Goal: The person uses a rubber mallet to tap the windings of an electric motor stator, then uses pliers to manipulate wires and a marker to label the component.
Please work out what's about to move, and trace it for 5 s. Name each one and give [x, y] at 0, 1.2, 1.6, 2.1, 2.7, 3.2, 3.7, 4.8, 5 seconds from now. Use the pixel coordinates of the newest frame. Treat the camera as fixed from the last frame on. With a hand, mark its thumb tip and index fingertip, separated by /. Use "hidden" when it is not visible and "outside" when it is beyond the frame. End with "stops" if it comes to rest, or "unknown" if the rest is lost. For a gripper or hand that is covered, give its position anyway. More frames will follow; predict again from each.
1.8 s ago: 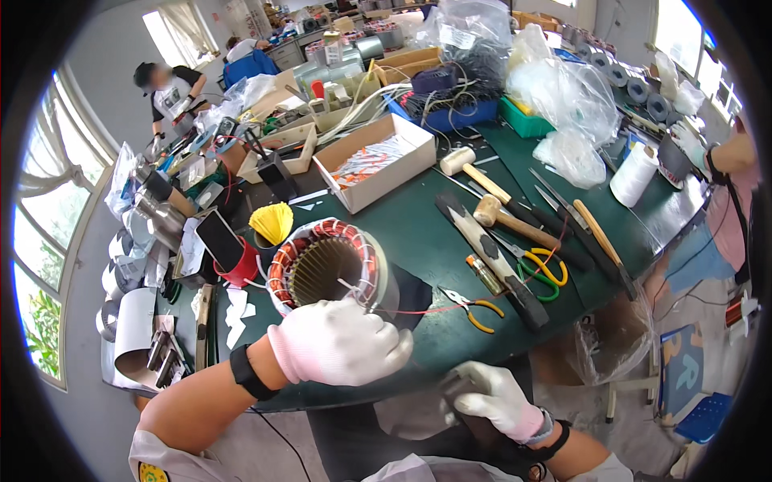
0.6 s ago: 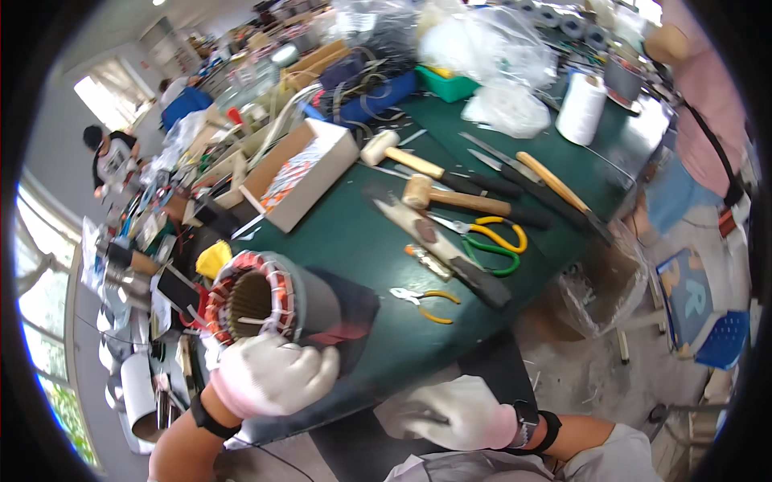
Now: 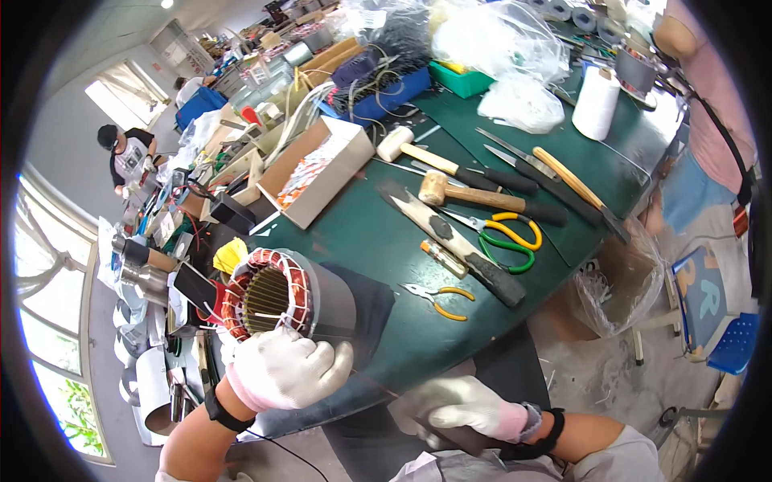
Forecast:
dark metal wire scraper: [442, 424] [440, 406] [425, 413] [444, 418] [418, 400] [394, 398] [439, 424] [480, 411] [481, 410]
thin copper lead wire: [368, 380] [361, 338] [367, 379] [359, 340] [362, 368] [353, 371] [369, 376] [375, 269] [375, 269]
left hand: [319, 365]/[336, 350] [329, 361]/[341, 347] [324, 363]/[336, 349] [330, 361]/[345, 347] [324, 361]/[340, 348] [319, 362]/[336, 345] [326, 359]/[340, 345] [239, 304]/[258, 290] [237, 286]/[258, 274]
right hand: [417, 411]/[402, 412] [417, 407]/[429, 387] [406, 413]/[395, 404] [424, 402]/[411, 404] [409, 405]/[433, 391] [385, 411]/[384, 387] [411, 408]/[399, 405] [461, 427]/[467, 392] [462, 429]/[466, 394]

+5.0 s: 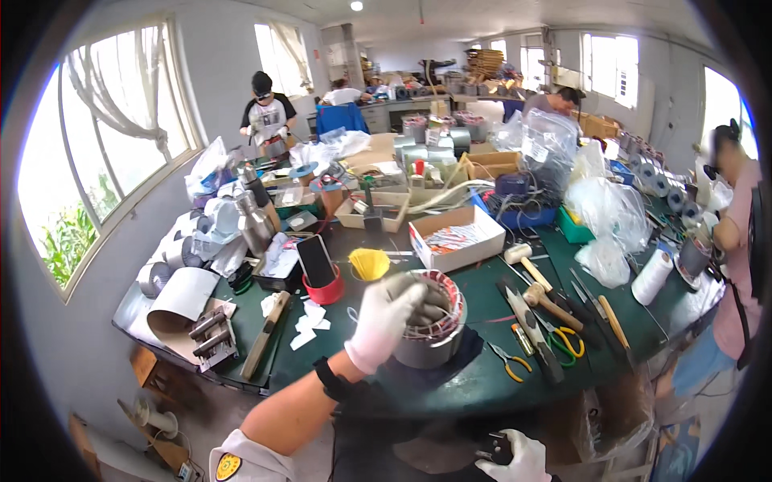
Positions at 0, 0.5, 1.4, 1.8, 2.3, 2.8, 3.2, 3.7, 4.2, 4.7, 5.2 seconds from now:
dark metal wire scraper: [501, 449] [498, 453] [488, 426] [480, 459] [464, 451] [480, 448] [465, 449] [472, 457] [454, 434] [468, 440] [480, 460]
thin copper lead wire: hidden hidden [440, 375] [418, 380] [415, 380] [419, 379] [414, 379] [411, 381] stops
left hand: [418, 283]/[431, 284] [465, 340]/[473, 320] [443, 419]/[451, 409] [440, 429]/[454, 416] stops
right hand: [479, 461]/[497, 433] [479, 467]/[494, 438] [472, 436]/[483, 415] [468, 440]/[461, 443] [456, 435]/[447, 437] [460, 450]/[471, 440] [455, 439]/[450, 437] [461, 447]/[456, 446] [449, 439]/[465, 431] [457, 442]/[475, 432] [473, 438]/[457, 448]

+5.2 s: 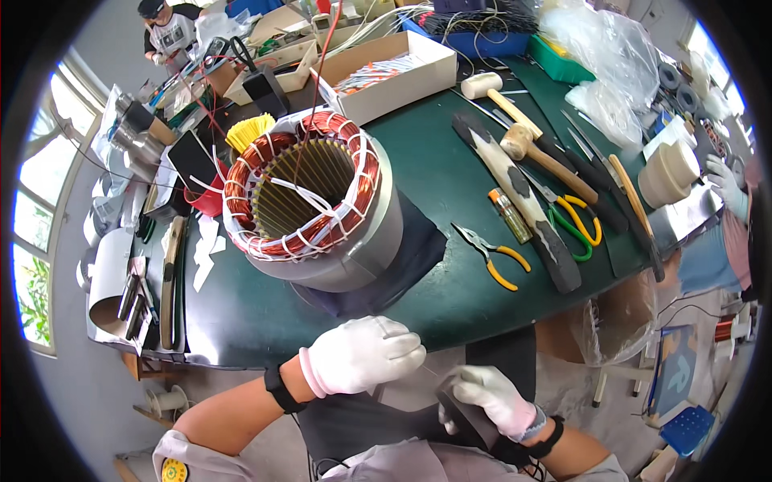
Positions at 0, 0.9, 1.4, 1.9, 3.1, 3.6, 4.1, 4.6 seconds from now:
dark metal wire scraper: [466, 413] [452, 398] [433, 384] [468, 406] [507, 441] [501, 440] [490, 427] [499, 416]
thin copper lead wire: [340, 306] [342, 305] [337, 307] [318, 302] [353, 357] [327, 356] hidden hidden
left hand: [398, 373]/[420, 350] [397, 375]/[419, 354] [390, 374]/[412, 354] [316, 342]/[349, 324] [396, 445]/[419, 439] [395, 454]/[411, 438] [78, 298]/[171, 295] [121, 377]/[56, 321]
right hand: [451, 383]/[432, 393] [431, 398]/[454, 391] [423, 394]/[441, 381] [451, 424]/[464, 387] [485, 458]/[514, 437] [469, 469]/[490, 419] [468, 454]/[482, 404] [480, 441]/[489, 397]

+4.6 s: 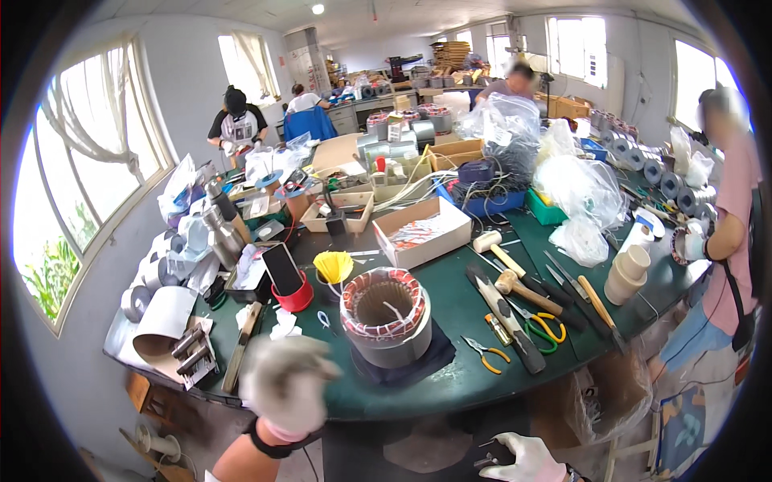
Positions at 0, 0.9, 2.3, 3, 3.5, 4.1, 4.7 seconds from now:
dark metal wire scraper: [497, 454] [479, 438] [480, 434] [482, 437] [454, 406] [465, 426] [453, 411]
left hand: [314, 360]/[299, 322] [434, 399]/[439, 361] [423, 371]/[444, 362] [421, 372]/[442, 362] [414, 374]/[435, 363] stops
right hand: [483, 472]/[490, 442] [467, 457]/[471, 426] [466, 414]/[454, 413] [467, 418]/[458, 419] [444, 408]/[450, 396] [454, 402]/[440, 410] [442, 411]/[445, 401]

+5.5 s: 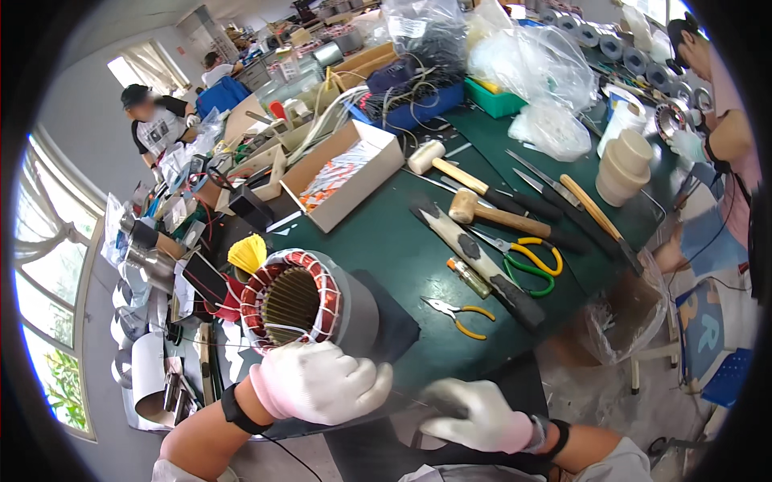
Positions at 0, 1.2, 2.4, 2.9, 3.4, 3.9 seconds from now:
dark metal wire scraper: [442, 407] [432, 408] [470, 430] [433, 413] [402, 404] [462, 432]
thin copper lead wire: [401, 393] [397, 390] [416, 395] [398, 397] [382, 391] [408, 398]
right hand: [418, 422]/[419, 402] [419, 416]/[441, 401] [434, 409]/[423, 408] [413, 424]/[424, 407] [402, 416]/[424, 399] [436, 411]/[418, 415]

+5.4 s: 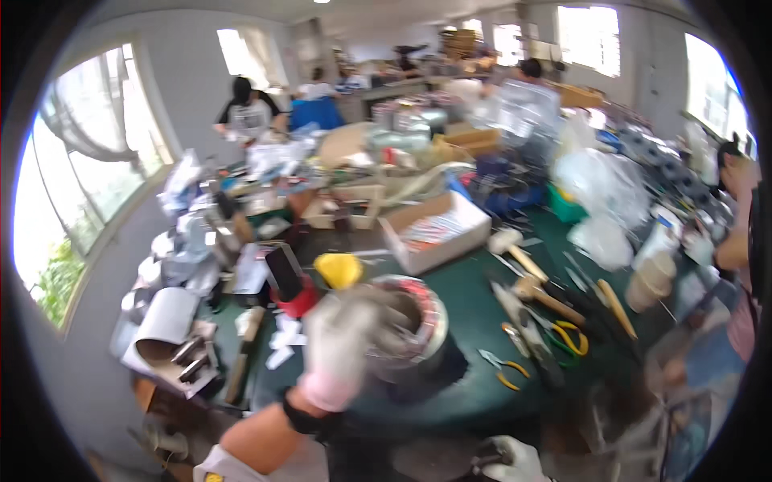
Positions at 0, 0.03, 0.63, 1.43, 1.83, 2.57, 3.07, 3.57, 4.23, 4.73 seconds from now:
dark metal wire scraper: [487, 455] [487, 454] [605, 296] [594, 302] [594, 302] [594, 302] [594, 302] hidden hidden hidden
left hand: [350, 302]/[363, 297] [334, 291]/[344, 286] [299, 390]/[304, 380] [319, 396]/[319, 383] [253, 354]/[253, 345] [291, 347]/[290, 334] [296, 391]/[292, 378] [292, 385]/[290, 376] [222, 379]/[202, 362] [216, 389]/[213, 389]
right hand: [481, 465]/[476, 445] [479, 464]/[473, 444] [590, 316]/[608, 285] [486, 390]/[492, 372] [498, 389]/[500, 370] [484, 397]/[489, 378] [477, 393]/[485, 377] [467, 383]/[477, 374] [507, 383]/[508, 366] [465, 385]/[472, 372]

